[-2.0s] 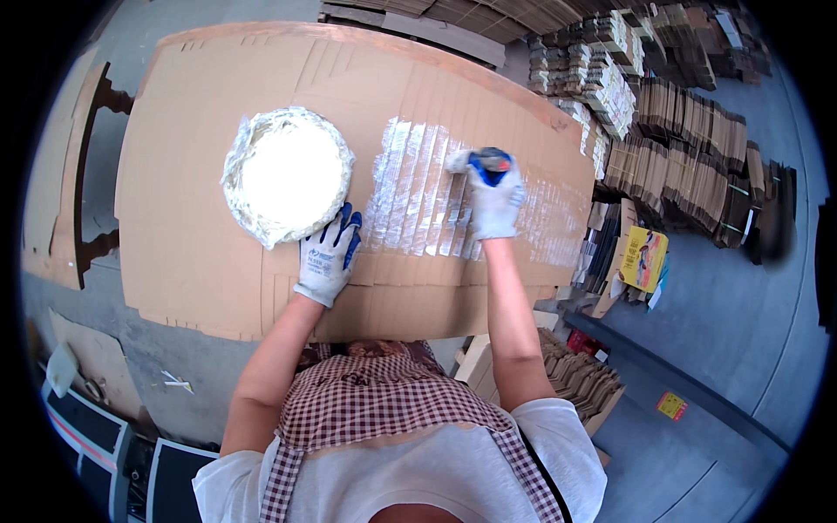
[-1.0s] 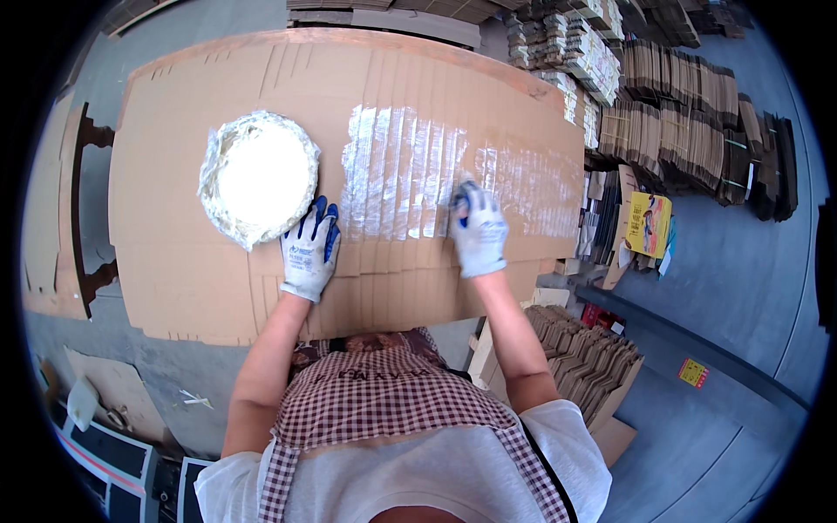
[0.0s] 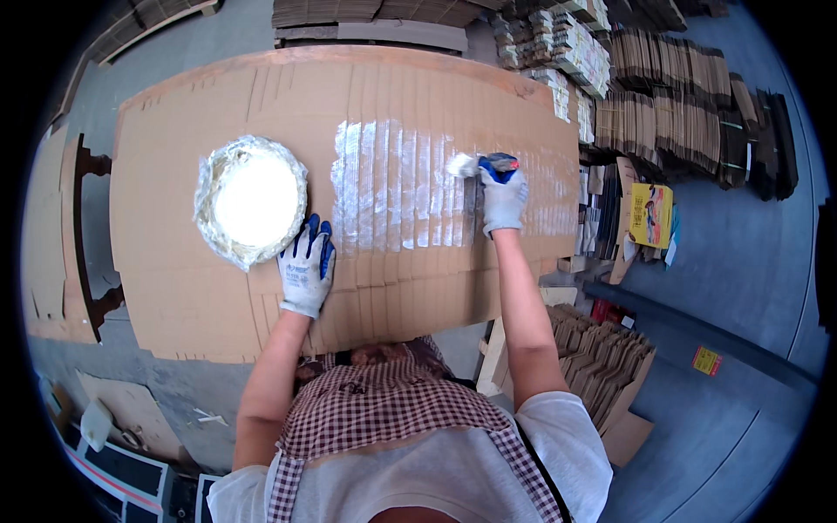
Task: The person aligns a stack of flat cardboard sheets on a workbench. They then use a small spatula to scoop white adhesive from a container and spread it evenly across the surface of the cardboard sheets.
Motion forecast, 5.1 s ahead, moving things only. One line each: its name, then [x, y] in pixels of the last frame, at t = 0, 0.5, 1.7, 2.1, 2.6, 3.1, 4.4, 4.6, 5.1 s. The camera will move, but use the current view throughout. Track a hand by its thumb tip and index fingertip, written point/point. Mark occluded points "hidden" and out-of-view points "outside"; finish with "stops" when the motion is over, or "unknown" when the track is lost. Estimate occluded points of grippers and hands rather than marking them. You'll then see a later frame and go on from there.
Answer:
small glue brush with red-tipped handle: [483, 165] [457, 136] [374, 106] [359, 106] [353, 133] [361, 182] [387, 187] [419, 166] [406, 184]
right hand: [477, 168]/[492, 161] [444, 134]/[467, 137] [359, 115]/[374, 102] [348, 109]/[366, 101] [341, 145]/[357, 128] [345, 198]/[360, 181] [383, 199]/[398, 177] [415, 170]/[428, 153] [393, 191]/[404, 182]

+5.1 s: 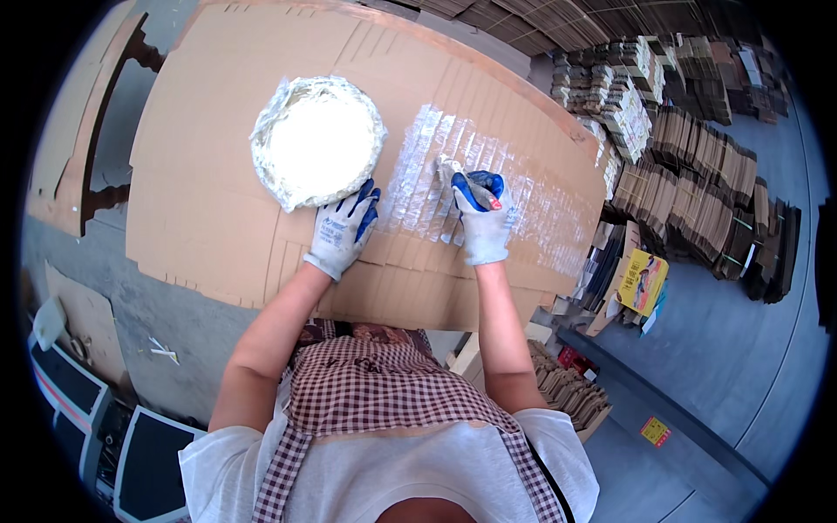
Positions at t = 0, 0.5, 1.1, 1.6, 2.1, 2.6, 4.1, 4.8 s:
small glue brush with red-tipped handle: [468, 183] [454, 143] [466, 130] [472, 121] [463, 111] [478, 115] [461, 201] [468, 241]
right hand: [454, 185]/[466, 181] [444, 143]/[456, 144] [456, 129]/[467, 130] [462, 123]/[474, 118] [455, 103]/[474, 110] [473, 108]/[492, 114] [447, 204]/[467, 194] [459, 245]/[480, 238]

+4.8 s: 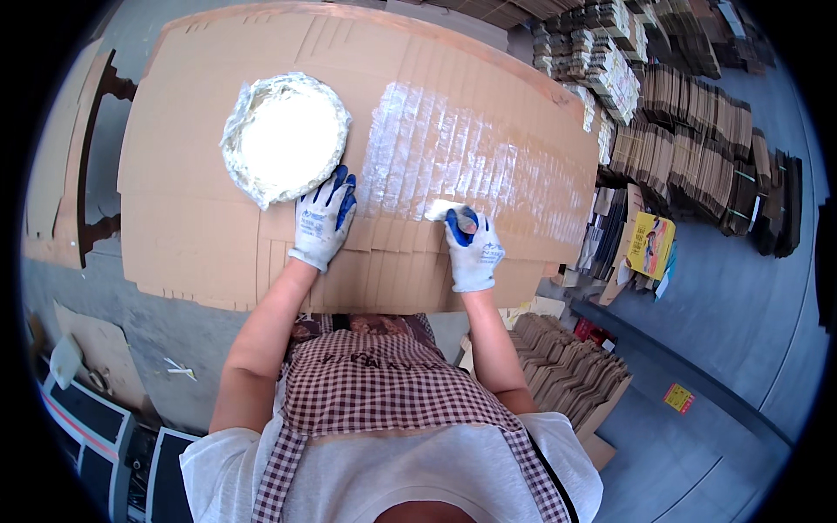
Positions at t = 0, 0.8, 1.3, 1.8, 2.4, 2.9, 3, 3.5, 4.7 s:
small glue brush with red-tipped handle: [454, 216] [467, 226] [428, 223] [459, 214] [493, 216] [517, 233] [501, 230] [504, 225] [484, 187]
right hand: [445, 221]/[466, 211] [450, 229]/[471, 217] [411, 229]/[433, 213] [449, 219]/[471, 210] [479, 216]/[500, 213] [503, 231]/[520, 232] [490, 231]/[509, 231] [490, 227]/[510, 221] [467, 194]/[489, 181]

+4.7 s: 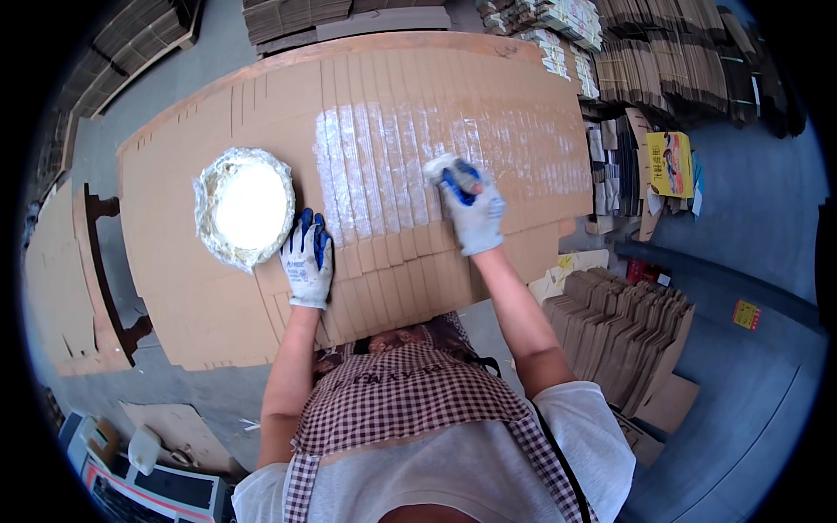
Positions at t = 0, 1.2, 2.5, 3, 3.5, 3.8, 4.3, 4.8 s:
small glue brush with red-tipped handle: [452, 174] [437, 136] [426, 91] [402, 139] [442, 96] [436, 95] [492, 105] [482, 89]
right hand: [437, 187]/[457, 166] [422, 145]/[443, 129] [414, 89]/[432, 90] [401, 137]/[417, 126] [440, 90]/[459, 91] [433, 90]/[452, 89] [481, 99]/[499, 100] [477, 82]/[492, 84]

